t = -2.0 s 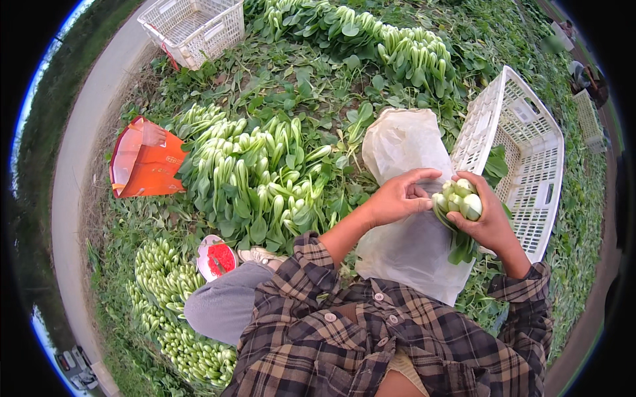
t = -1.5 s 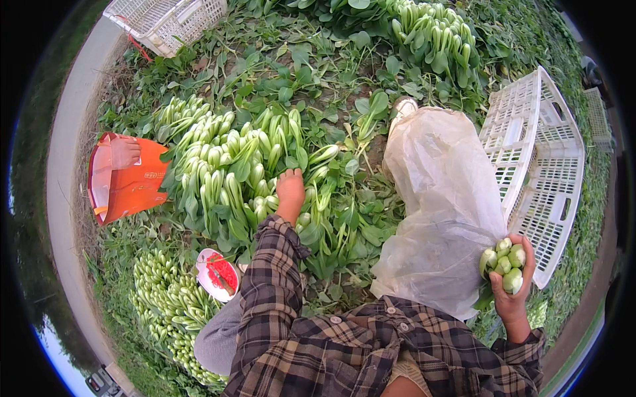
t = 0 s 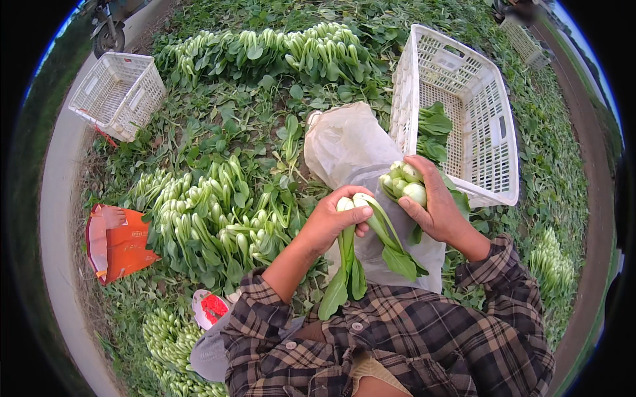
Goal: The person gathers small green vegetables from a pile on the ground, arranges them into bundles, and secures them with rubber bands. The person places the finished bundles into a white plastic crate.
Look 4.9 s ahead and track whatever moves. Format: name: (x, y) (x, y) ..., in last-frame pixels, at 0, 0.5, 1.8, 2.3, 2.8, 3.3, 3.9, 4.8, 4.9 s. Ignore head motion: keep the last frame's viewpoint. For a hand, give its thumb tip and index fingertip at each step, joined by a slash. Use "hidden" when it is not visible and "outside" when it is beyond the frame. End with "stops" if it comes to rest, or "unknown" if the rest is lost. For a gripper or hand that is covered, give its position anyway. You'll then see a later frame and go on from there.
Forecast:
bundle of bok choy: (407, 187) (407, 195) (402, 187) (421, 191) (417, 190) (410, 193) (404, 194) (400, 199) (398, 199)
pair of bok choy plants: (360, 236) (366, 253) hidden hidden hidden hidden hidden hidden hidden
small handful of bok choy: hidden hidden hidden hidden (247, 243) (245, 234) (393, 246) (386, 241) (385, 241)
left hand: (370, 209)/(370, 196) (395, 208)/(386, 198) (399, 207)/(382, 172) (233, 242)/(220, 234) (250, 243)/(238, 235) (221, 221)/(219, 206) (391, 226)/(378, 206) (399, 220)/(388, 217) (399, 219)/(388, 215)
right hand: (403, 201)/(410, 158) (394, 222)/(404, 159) (405, 214)/(394, 147) (418, 209)/(427, 156) (415, 209)/(424, 155) (407, 211)/(418, 155) (401, 215)/(406, 158) (400, 229)/(404, 153) (401, 227)/(403, 152)

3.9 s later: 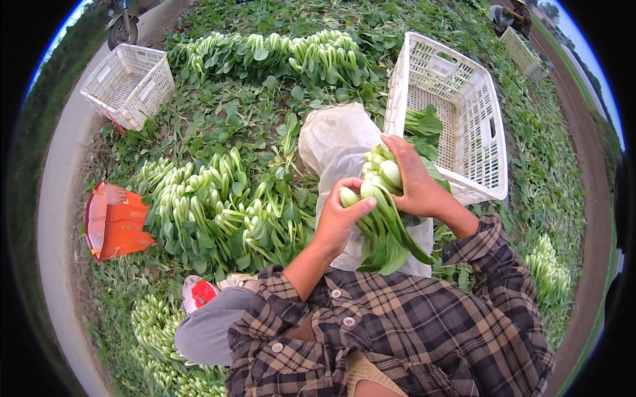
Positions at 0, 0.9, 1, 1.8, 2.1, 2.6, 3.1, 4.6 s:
bundle of bok choy: (386, 172) (382, 175) (380, 175) (375, 195) (380, 189) (386, 178) (385, 165) (405, 171)
left hand: (373, 201)/(362, 184) (380, 194)/(370, 193) (380, 194)/(370, 192) (344, 187)/(337, 165) (354, 193)/(339, 163) (375, 197)/(352, 162) (381, 189)/(357, 152) (273, 197)/(272, 187)
right hand: (384, 193)/(385, 137) (383, 205)/(384, 133) (383, 203)/(383, 132) (367, 195)/(368, 132) (375, 196)/(370, 129) (393, 192)/(374, 127) (388, 194)/(375, 124) (397, 190)/(405, 145)

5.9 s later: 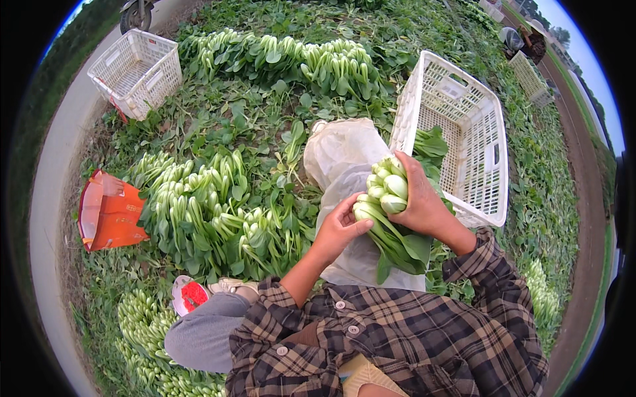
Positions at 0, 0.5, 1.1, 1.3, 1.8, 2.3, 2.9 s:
bundle of bok choy: (391, 191) (388, 192) (386, 205) (381, 204) (373, 200) (390, 187) (406, 181)
left hand: (372, 220)/(362, 192) (384, 217)/(365, 190) (369, 167)/(390, 165) (368, 166)/(387, 165) (365, 165)/(375, 159) (151, 298)/(144, 288) (211, 292)/(210, 291)
right hand: (388, 208)/(399, 151) (393, 226)/(384, 153) (380, 226)/(400, 172) (373, 232)/(398, 174) (369, 222)/(382, 169) (390, 206)/(401, 154) (403, 199)/(417, 147)

